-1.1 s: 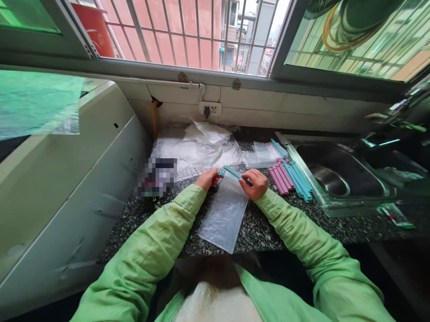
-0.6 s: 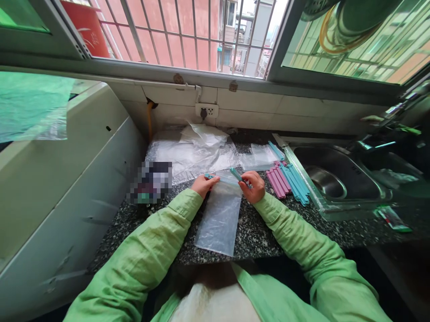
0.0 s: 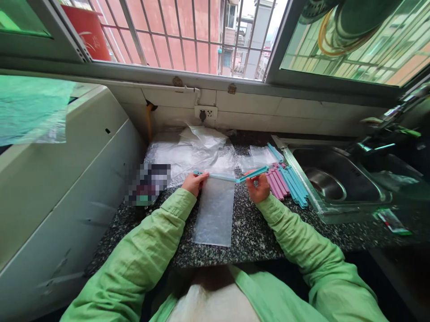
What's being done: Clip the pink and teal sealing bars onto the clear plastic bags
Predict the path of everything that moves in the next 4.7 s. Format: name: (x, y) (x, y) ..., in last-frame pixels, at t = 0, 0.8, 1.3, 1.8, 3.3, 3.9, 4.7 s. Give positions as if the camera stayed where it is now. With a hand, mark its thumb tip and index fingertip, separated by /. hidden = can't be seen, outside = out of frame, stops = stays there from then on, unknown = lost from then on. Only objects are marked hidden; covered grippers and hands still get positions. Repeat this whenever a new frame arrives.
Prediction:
teal sealing bar: (236, 180) (239, 173) (237, 177) (238, 175) (232, 180) (222, 175) (220, 178)
clear plastic bag: (216, 209) (219, 206) (216, 208) (213, 213) (211, 216) stops
left hand: (211, 174)/(204, 177) (209, 170)/(204, 172) (212, 172)/(207, 175) (215, 177)/(211, 177) (197, 165)/(198, 174) (201, 166)/(204, 176) (211, 172)/(205, 181)
right hand: (248, 178)/(247, 176) (251, 173)/(250, 171) (240, 178)/(240, 175) (242, 176)/(242, 173) (240, 182)/(238, 177) (236, 183)/(232, 176) (234, 186)/(232, 182)

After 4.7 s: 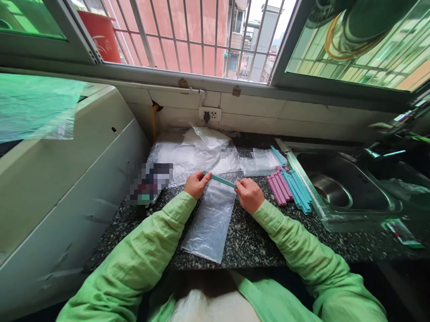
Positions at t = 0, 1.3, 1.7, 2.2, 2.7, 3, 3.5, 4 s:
teal sealing bar: (222, 180) (220, 181) (219, 180) (220, 181) (226, 188) (260, 183) stops
clear plastic bag: (210, 219) (210, 220) (210, 218) (210, 218) (211, 217) (212, 215) (222, 202) (205, 135)
left hand: (213, 173)/(207, 182) (210, 172)/(209, 179) (209, 172)/(209, 178) (210, 170)/(208, 178) (219, 181)/(211, 186) (216, 183)/(208, 185) (211, 172)/(207, 175) (191, 129)/(191, 131)
right hand: (236, 188)/(234, 184) (232, 191)/(232, 186) (232, 191)/(234, 189) (232, 190)/(236, 190) (236, 200)/(239, 198) (263, 195)/(267, 198) (266, 198)/(270, 198) (262, 193)/(262, 193)

